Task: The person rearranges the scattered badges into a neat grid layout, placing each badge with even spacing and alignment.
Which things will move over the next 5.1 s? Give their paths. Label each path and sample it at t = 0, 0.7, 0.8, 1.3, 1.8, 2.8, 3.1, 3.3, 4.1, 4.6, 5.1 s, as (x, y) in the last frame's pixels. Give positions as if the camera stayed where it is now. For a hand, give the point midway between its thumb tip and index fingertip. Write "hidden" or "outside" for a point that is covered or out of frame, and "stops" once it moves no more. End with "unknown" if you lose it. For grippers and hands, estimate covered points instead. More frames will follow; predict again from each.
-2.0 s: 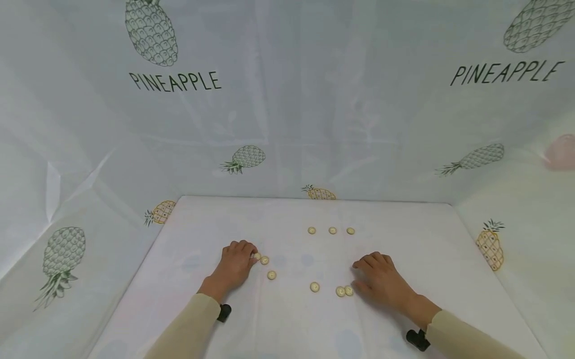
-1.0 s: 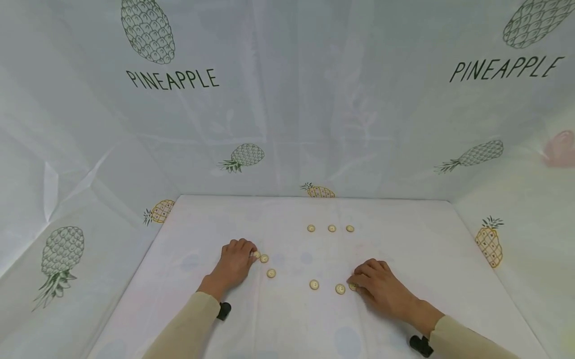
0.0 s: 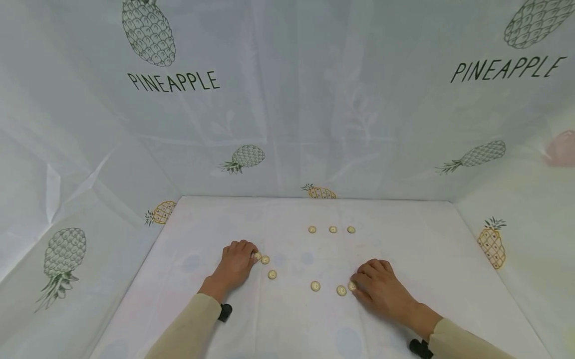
round gold badge: (352, 285) (352, 287) (352, 286) (353, 281) (362, 268) (354, 245) stops
right hand: (357, 292) (356, 291) (357, 290) (361, 283) (370, 270) (361, 248) (362, 249) (362, 248) (363, 248) (359, 250) (349, 271)

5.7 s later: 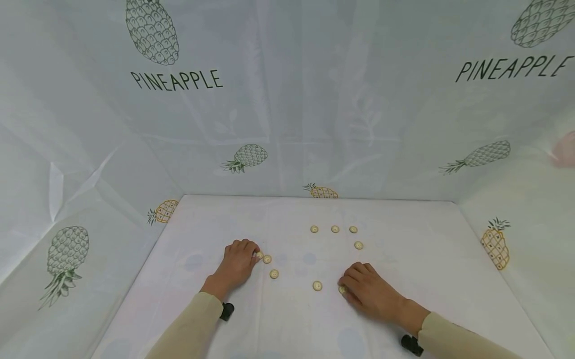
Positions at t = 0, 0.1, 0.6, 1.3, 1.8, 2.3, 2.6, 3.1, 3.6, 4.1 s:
round gold badge: (342, 289) (343, 288) (346, 287) (344, 286) (344, 285) (344, 287) (343, 285) (349, 274) (354, 257) (344, 247)
right hand: (345, 294) (346, 293) (350, 293) (349, 292) (349, 291) (350, 290) (351, 288) (355, 277) (361, 259) (352, 248)

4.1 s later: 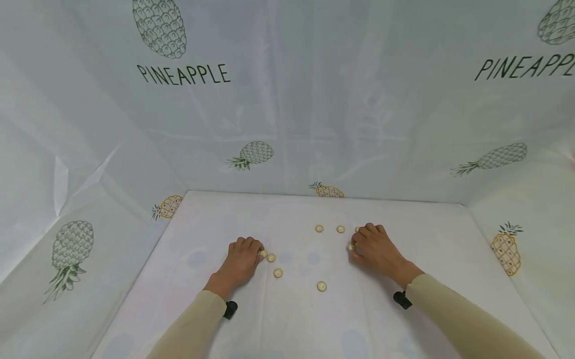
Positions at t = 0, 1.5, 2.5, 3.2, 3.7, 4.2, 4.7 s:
right hand: (358, 249) (349, 248) (337, 260) (324, 291) stops

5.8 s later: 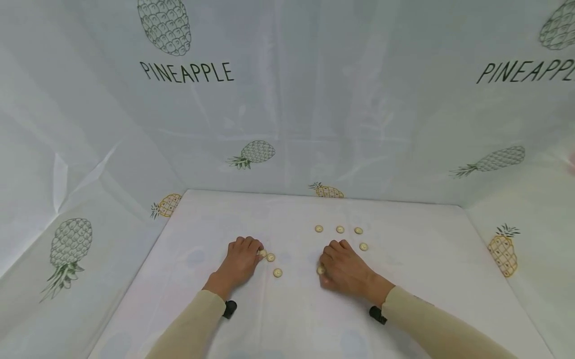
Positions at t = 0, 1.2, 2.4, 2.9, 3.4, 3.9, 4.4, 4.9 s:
round gold badge: (321, 270) (320, 243) stops
right hand: (327, 272) (325, 246) (323, 247) (310, 250) (281, 270) (279, 274) stops

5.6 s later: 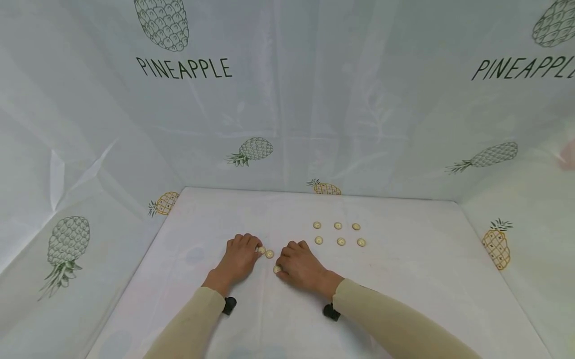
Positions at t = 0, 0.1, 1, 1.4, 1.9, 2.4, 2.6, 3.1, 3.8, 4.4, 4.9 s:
round gold badge: (277, 268) (277, 268) (280, 262) (296, 257) (327, 256) (361, 255) (368, 258) stops
right hand: (278, 274) (278, 274) (287, 266) (304, 260) (334, 258) (370, 259) (376, 263) stops

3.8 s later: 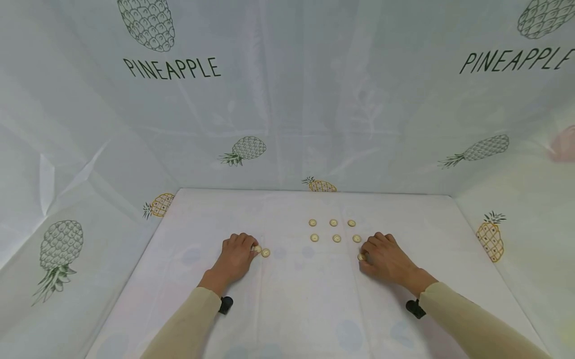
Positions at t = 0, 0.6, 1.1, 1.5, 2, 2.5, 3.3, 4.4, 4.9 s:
right hand: (368, 262) (369, 262) (368, 261) (367, 260) (367, 260) (350, 250) (272, 250) (265, 255) (266, 256)

